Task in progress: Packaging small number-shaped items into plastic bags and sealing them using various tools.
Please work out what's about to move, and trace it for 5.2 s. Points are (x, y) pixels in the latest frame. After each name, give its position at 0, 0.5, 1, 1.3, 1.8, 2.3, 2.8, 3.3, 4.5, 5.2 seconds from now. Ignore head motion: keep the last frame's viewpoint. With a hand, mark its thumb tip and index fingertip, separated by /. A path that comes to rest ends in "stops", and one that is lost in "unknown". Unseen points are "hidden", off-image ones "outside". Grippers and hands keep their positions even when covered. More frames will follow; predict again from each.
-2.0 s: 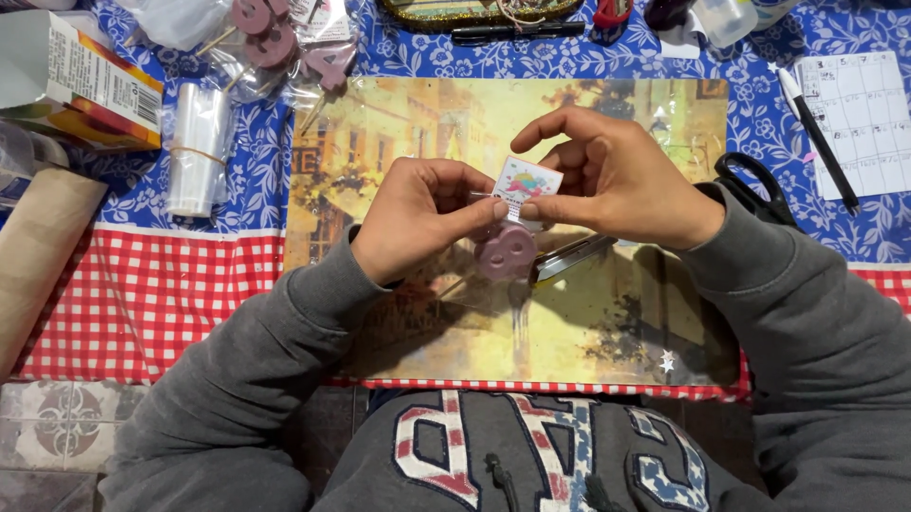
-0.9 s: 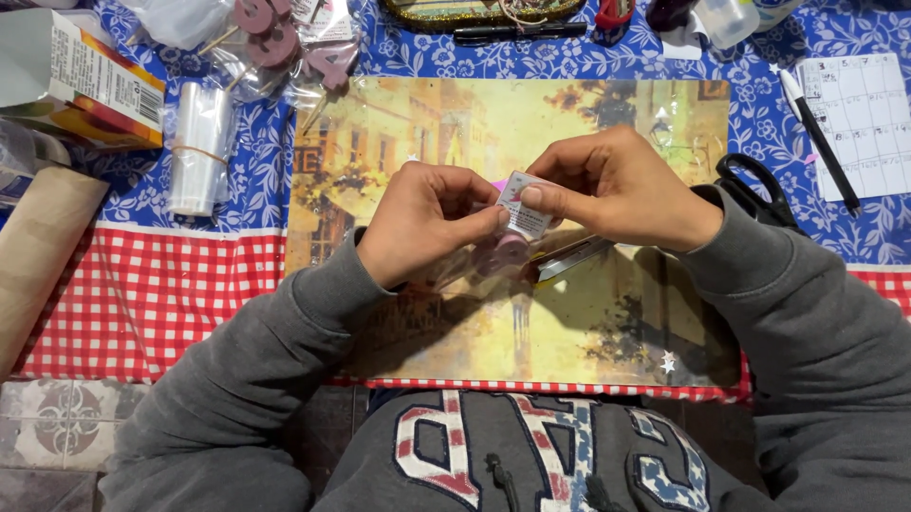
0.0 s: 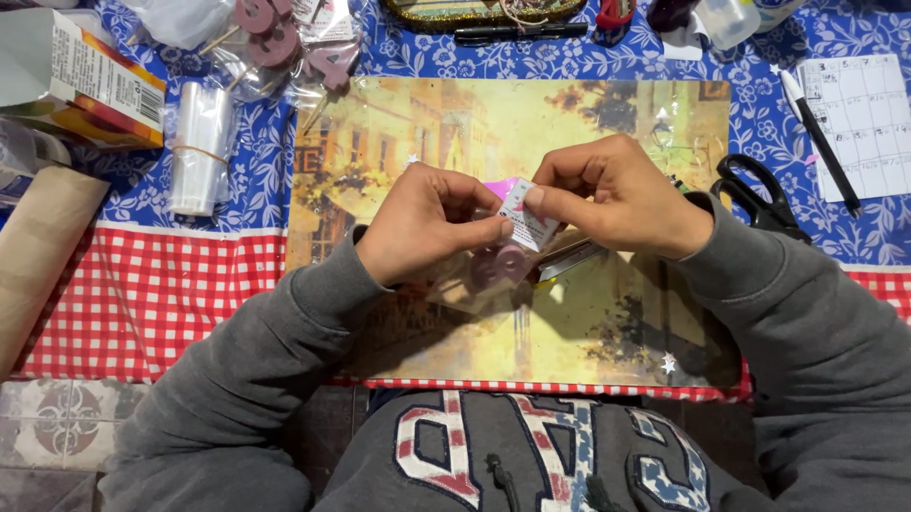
bagged mauve number 8 candle with label card: (510, 242) (505, 245) (503, 236) (508, 244) (516, 262) (523, 272) (510, 255) (511, 241) (511, 247) (517, 272)
yellow and metal stapler: (569, 260) (569, 260) (599, 229) (602, 202) (595, 186) (586, 201) (582, 204) (574, 213) (536, 239) (541, 273)
left hand: (503, 224)/(506, 217) (499, 229)/(502, 220) (498, 220)/(500, 215) (502, 229)/(504, 223) (511, 250)/(514, 237) (513, 258)/(517, 245) (507, 244)/(511, 233) (501, 225)/(499, 216) (506, 232)/(506, 224) (544, 304)/(516, 253)
right hand: (531, 198)/(531, 209) (586, 214)/(579, 183) (607, 248)/(593, 225) (592, 227)/(586, 190) (591, 203)/(589, 178) (585, 220)/(585, 194) (582, 216)/(557, 193) (566, 266)/(540, 196) (536, 280)/(508, 233) (548, 293)/(519, 261)

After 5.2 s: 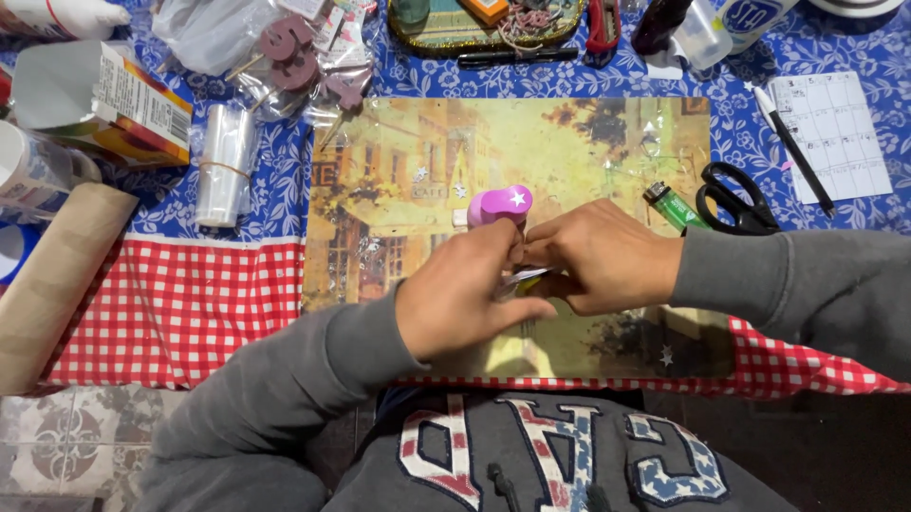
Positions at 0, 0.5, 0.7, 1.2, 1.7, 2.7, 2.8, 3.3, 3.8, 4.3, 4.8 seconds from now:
bagged mauve number 8 candle with label card: (515, 276) (539, 265) (528, 261) (512, 241) (513, 253) (522, 278) (522, 277) (526, 273) (515, 251) (509, 244) (509, 242)
yellow and metal stapler: (538, 277) (552, 266) (551, 258) (637, 211) (580, 205) (570, 216) (571, 214) (570, 213) (577, 207) (554, 222) (550, 216)
left hand: (542, 307)/(513, 258) (547, 286)/(531, 254) (551, 291)/(549, 241) (517, 248)/(522, 238) (515, 238)/(518, 236) (520, 255)/(544, 225) (521, 255)/(544, 225) (522, 254)/(535, 229) (508, 231)/(511, 219) (515, 227)/(515, 215) (509, 216)/(512, 206)
right hand: (546, 297)/(517, 266) (563, 285)/(555, 259) (558, 286)/(535, 245) (609, 259)/(605, 206) (555, 243)/(554, 228) (570, 243)/(562, 205) (570, 245)/(564, 206) (571, 239)/(558, 207) (575, 212)/(559, 192) (551, 259)/(529, 209) (556, 249)/(530, 199)

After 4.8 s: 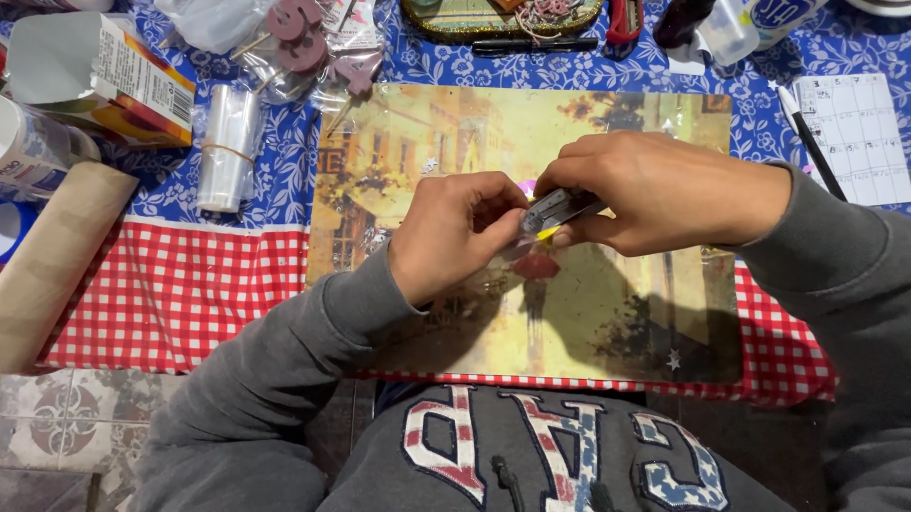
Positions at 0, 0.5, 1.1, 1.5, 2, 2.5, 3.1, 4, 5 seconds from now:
bagged mauve number 8 candle with label card: (520, 239) (515, 238) (508, 246) (507, 250) (508, 242) (526, 246) (485, 159) (489, 179) (496, 216)
yellow and metal stapler: (562, 215) (550, 223) (543, 228) (541, 230) (525, 246) (559, 231) (591, 277) (613, 257) (613, 257)
pink star paper punch: (527, 188) (527, 188) (527, 188) (527, 188) (527, 188) (527, 188) (527, 188) (527, 188) (596, 130)
left hand: (521, 213)/(523, 203) (522, 210)/(516, 197) (519, 215)/(511, 202) (520, 220)/(513, 207) (550, 267)/(525, 211) (527, 260)/(535, 184) (478, 155)/(472, 157) (486, 172)/(495, 169) (504, 189)/(509, 197)
right hand: (567, 248)/(543, 197) (549, 261)/(536, 207) (549, 260)/(528, 219) (546, 263)/(526, 225) (547, 270)/(523, 229) (571, 253)/(543, 211) (588, 298)/(564, 253) (565, 176)/(553, 147) (623, 103)/(582, 80)

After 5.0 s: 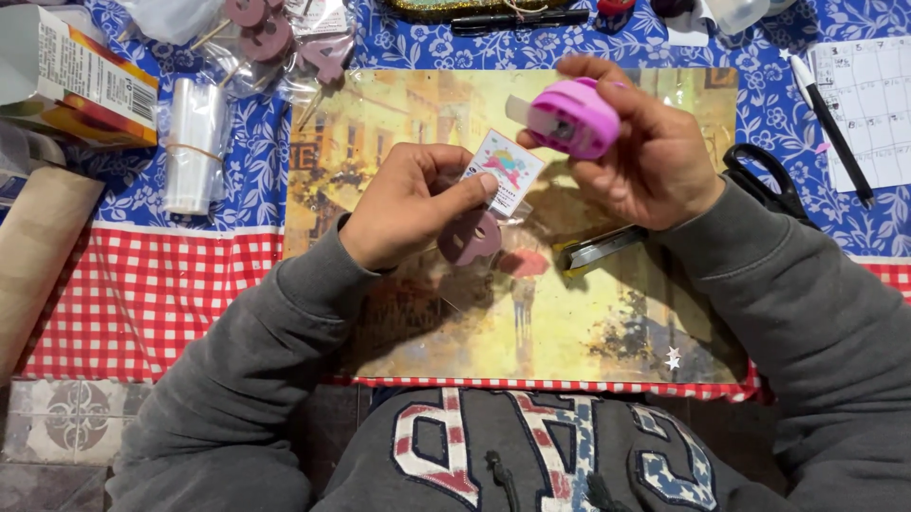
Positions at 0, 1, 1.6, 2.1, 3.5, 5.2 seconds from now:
bagged mauve number 8 candle with label card: (484, 210) (496, 226) (501, 257) (511, 262) (517, 262) hidden
pink star paper punch: (572, 119) (595, 124) (545, 200) (552, 203) (536, 210) (562, 168)
left hand: (490, 183)/(496, 190) (503, 206)/(511, 204) (512, 227)/(511, 223) (518, 235)/(510, 226) (514, 223)/(504, 215) unknown
right hand: (607, 88)/(566, 66) (627, 81)/(571, 98) (560, 157)/(547, 160) (568, 141)/(560, 158) (523, 111)/(545, 153) (566, 172)/(581, 145)

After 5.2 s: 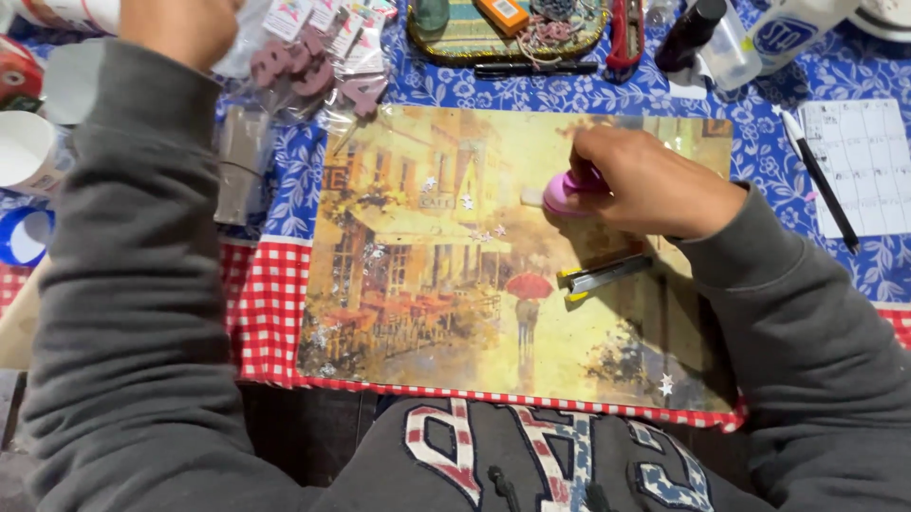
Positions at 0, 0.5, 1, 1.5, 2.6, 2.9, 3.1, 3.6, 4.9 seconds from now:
pink star paper punch: (569, 192) (565, 224) (574, 203) stops
white plastic bag: (245, 36) (318, 85) (391, 134) (463, 183) (272, 238) (282, 243) (292, 242) (385, 261) (522, 292)
right hand: (572, 194)/(586, 170) (551, 244)/(549, 215) (549, 236)/(554, 200) (477, 263)/(463, 235) (409, 289)/(424, 206) (350, 291)/(345, 222) (398, 258)/(426, 184) (471, 270)/(476, 208) (538, 275)/(511, 248)

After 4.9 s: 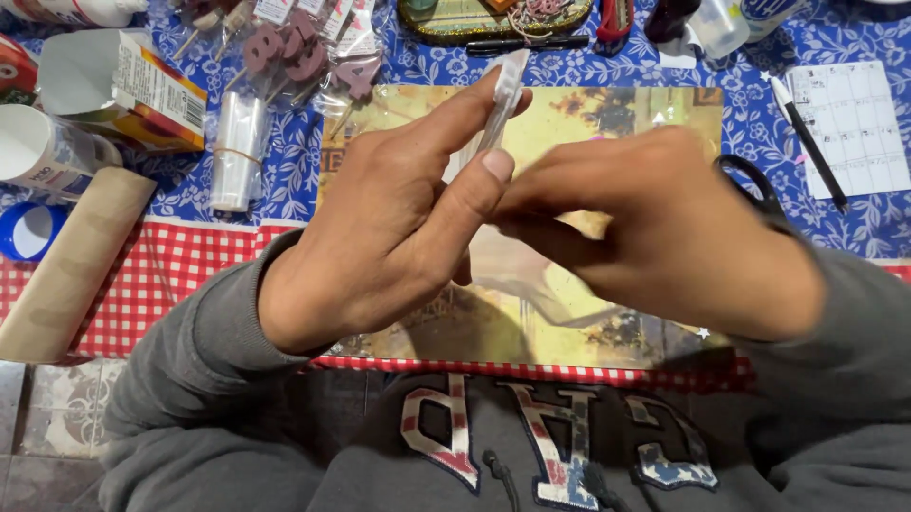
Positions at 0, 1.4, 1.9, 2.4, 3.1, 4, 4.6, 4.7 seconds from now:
white plastic bag: (512, 256) (466, 230) (501, 226) (490, 218) (435, 195) (476, 210) (483, 216) (469, 202)
left hand: (498, 162)/(522, 71) (421, 138)/(447, 75) (477, 134)/(506, 74) (463, 114)/(488, 44) (361, 95)/(385, 17) (430, 103)/(452, 25) (446, 116)/(470, 47) (421, 104)/(446, 32)
right hand: (531, 237)/(501, 208) (541, 275)/(524, 256) (524, 182)/(508, 157) (489, 176)/(470, 164) (575, 288)/(542, 256) (611, 151)/(609, 122) (536, 167)/(506, 150) (611, 126)/(595, 109)

